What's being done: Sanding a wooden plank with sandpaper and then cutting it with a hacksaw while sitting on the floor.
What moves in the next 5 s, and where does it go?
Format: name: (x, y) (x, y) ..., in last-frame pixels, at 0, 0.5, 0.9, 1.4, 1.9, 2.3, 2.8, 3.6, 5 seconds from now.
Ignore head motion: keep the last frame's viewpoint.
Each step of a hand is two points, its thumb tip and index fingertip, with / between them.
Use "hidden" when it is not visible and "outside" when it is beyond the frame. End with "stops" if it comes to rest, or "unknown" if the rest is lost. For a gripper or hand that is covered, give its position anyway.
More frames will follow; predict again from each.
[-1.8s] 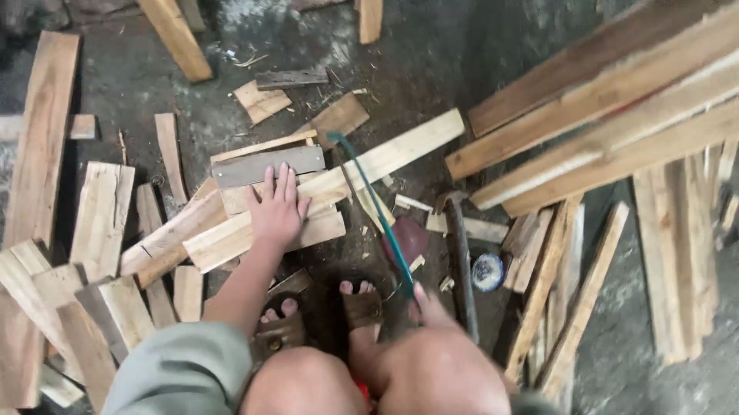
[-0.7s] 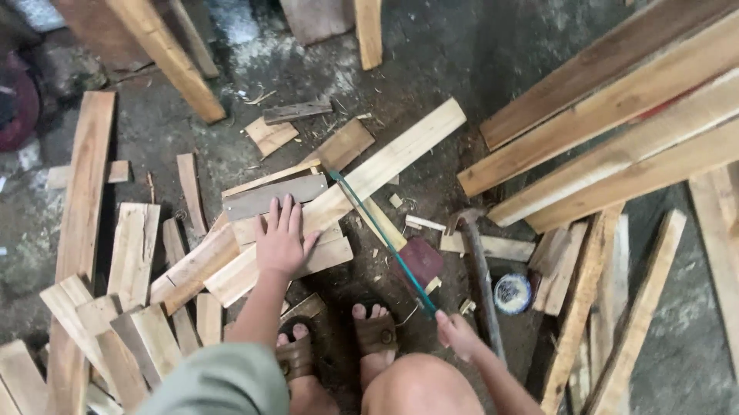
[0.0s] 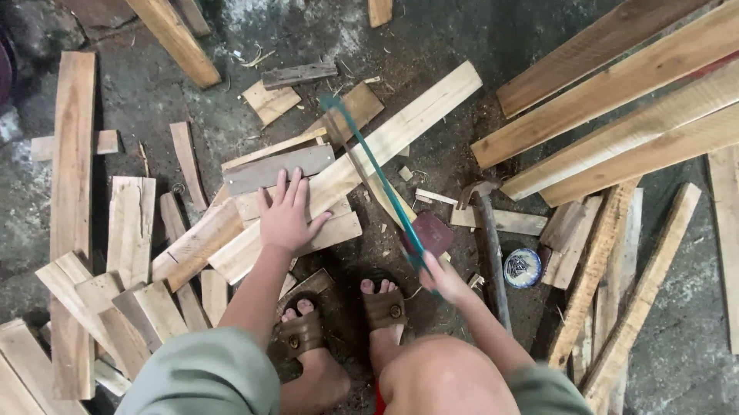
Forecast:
teal hacksaw: (376, 190) (392, 223) (374, 183) (386, 191) (387, 215) (377, 153) (342, 141) (366, 170) (378, 194)
long pale wooden plank: (349, 172) (348, 177) (348, 177) (349, 171) (347, 187) (350, 176) stops
right hand: (425, 250)/(430, 286) (445, 282)/(446, 316) (425, 247)/(431, 283) (431, 263)/(434, 290) (435, 267)/(434, 301) (417, 218)/(423, 257) (396, 215)/(409, 250) (424, 238)/(436, 276) (428, 257)/(436, 290)

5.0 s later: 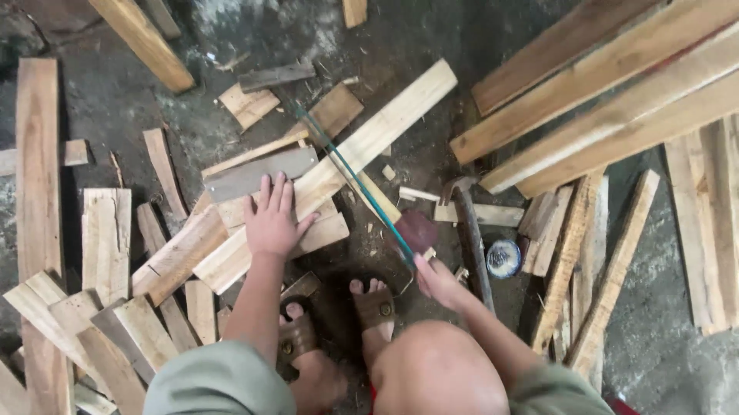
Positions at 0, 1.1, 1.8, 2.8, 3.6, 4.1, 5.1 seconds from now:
teal hacksaw: (358, 190) (357, 193) (376, 230) (373, 192) (378, 213) (386, 167) (527, 267)
long pale wooden plank: (328, 175) (321, 175) (327, 176) (330, 174) (328, 172) (328, 171) (297, 174)
left hand: (317, 215)/(289, 181) (316, 221)/(286, 185) (318, 223)/(288, 185) (313, 220)/(288, 185) (316, 217)/(290, 184) (318, 218)/(290, 183) (94, 284)/(75, 275)
right hand: (412, 249)/(422, 280) (395, 222)/(410, 262) (430, 269)/(440, 303) (392, 233)/(402, 272) (408, 264)/(413, 298) (385, 219)/(386, 250) (426, 222)/(437, 219)

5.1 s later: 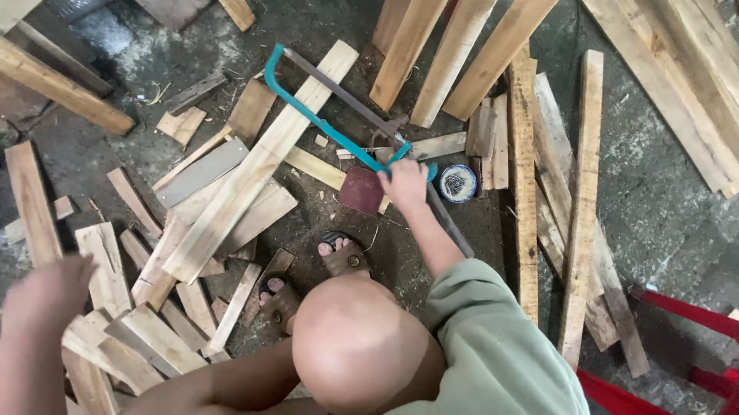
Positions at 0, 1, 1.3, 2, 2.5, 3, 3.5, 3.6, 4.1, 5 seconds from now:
teal hacksaw: (344, 115) (364, 114) stops
long pale wooden plank: (262, 161) (262, 161) (274, 170) (298, 162) (302, 160) (302, 155) (304, 163) (302, 161) (308, 162) (300, 158)
maroon sandpaper with gray backing: (361, 190) (341, 206) (338, 193) (267, 151) (271, 148) (235, 205) (269, 153) (289, 139) (240, 211) (293, 131)
left hand: (93, 265)/(82, 263) (149, 308)/(162, 309) (186, 260)/(186, 264) (224, 271)/(228, 268) (232, 269)/(235, 265) (231, 264)/(236, 262) (236, 272)/(242, 271) stops
right hand: (379, 177)/(391, 174) (353, 222)/(352, 197) (362, 195)/(355, 178) (281, 177)/(279, 141) (279, 170)/(285, 138) (263, 210)/(246, 200) (293, 174)/(298, 159) (306, 172)/(301, 161) (271, 214)/(259, 206) (313, 160)/(316, 155)

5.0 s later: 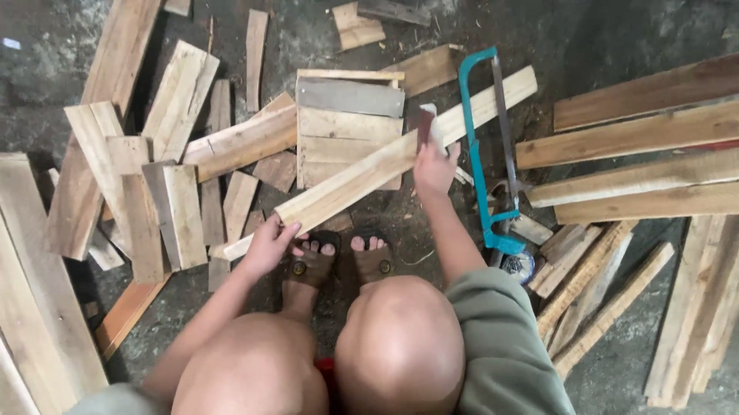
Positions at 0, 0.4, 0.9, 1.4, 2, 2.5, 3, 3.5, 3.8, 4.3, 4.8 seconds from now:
long pale wooden plank: (409, 150) (406, 152) (414, 146) (412, 148) (413, 152) (409, 155) (403, 156) (402, 166) (396, 154) (399, 153) (404, 150)
maroon sandpaper with gray backing: (428, 129) (431, 135) (340, 178) (345, 178) (411, 146) (411, 147) (337, 179) (390, 158) (359, 174) (341, 183) (380, 160)
left hand: (299, 223)/(295, 221) (300, 225)/(295, 225) (299, 226)/(295, 226) (295, 224)/(288, 228) (270, 215)/(269, 211) (271, 212)/(271, 213) (247, 207)/(260, 216) (265, 203)/(282, 210) (291, 214)/(287, 217) (282, 209)/(272, 202) (277, 208)/(278, 200)
right hand: (417, 159)/(420, 156) (422, 154)/(426, 150) (368, 193)/(358, 181) (366, 193)/(358, 181) (412, 170)/(419, 161) (412, 171)/(419, 172) (369, 185)/(372, 171) (404, 167)/(391, 167) (377, 196)/(371, 186) (367, 199)/(366, 196) (400, 177)/(397, 161)

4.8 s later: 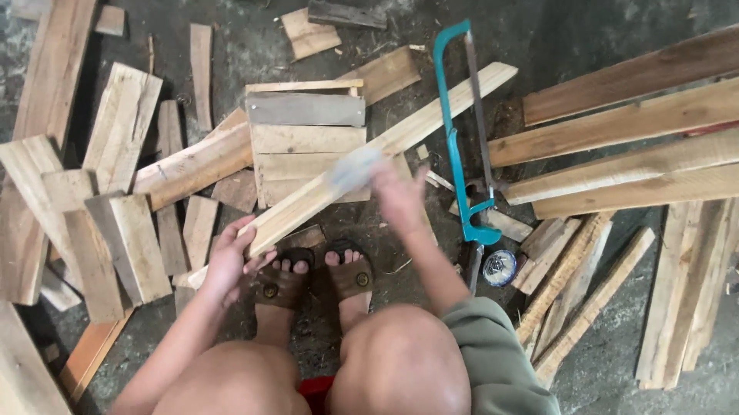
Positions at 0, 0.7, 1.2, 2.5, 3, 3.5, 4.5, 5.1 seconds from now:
long pale wooden plank: (381, 154) (380, 147) (392, 144) (378, 135) (381, 127) (368, 134) (373, 138) (372, 142)
maroon sandpaper with gray backing: (354, 169) (335, 172) (354, 168) (330, 175) (301, 193) (293, 195) (366, 132) (311, 162)
left hand: (249, 228)/(250, 218) (244, 224)/(256, 225) (225, 221)/(225, 214) (243, 229)/(238, 223) (248, 227)/(245, 221) (251, 236)/(252, 234) (212, 240)/(255, 236) (215, 248)/(260, 244)
right hand: (376, 185)/(373, 169) (358, 186)/(348, 172) (370, 182)/(359, 164) (338, 192)/(335, 185) (329, 207)/(306, 201) (319, 194)/(337, 177) (376, 165)/(370, 153) (325, 187)/(324, 170)

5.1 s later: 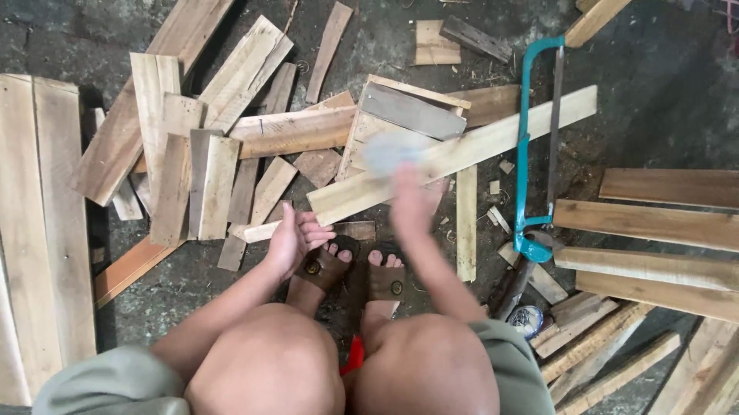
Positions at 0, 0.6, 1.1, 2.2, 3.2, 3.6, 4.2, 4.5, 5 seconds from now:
maroon sandpaper with gray backing: (394, 153) (341, 194) (368, 183) (404, 171) (449, 150) (459, 155) (441, 167) (421, 171) (409, 178)
left hand: (280, 203)/(317, 214) (293, 199)/(323, 215) (319, 215)/(333, 226) (321, 222)/(335, 224) (318, 220)/(329, 226) (323, 227)/(326, 232) (325, 229)/(325, 238) stops
right hand: (400, 181)/(401, 165) (375, 210)/(363, 198) (399, 198)/(386, 184) (421, 201)/(413, 178) (445, 184)/(445, 168) (461, 193)/(456, 175) (449, 204)/(445, 185) (441, 191)/(435, 180) (434, 195)/(425, 180)

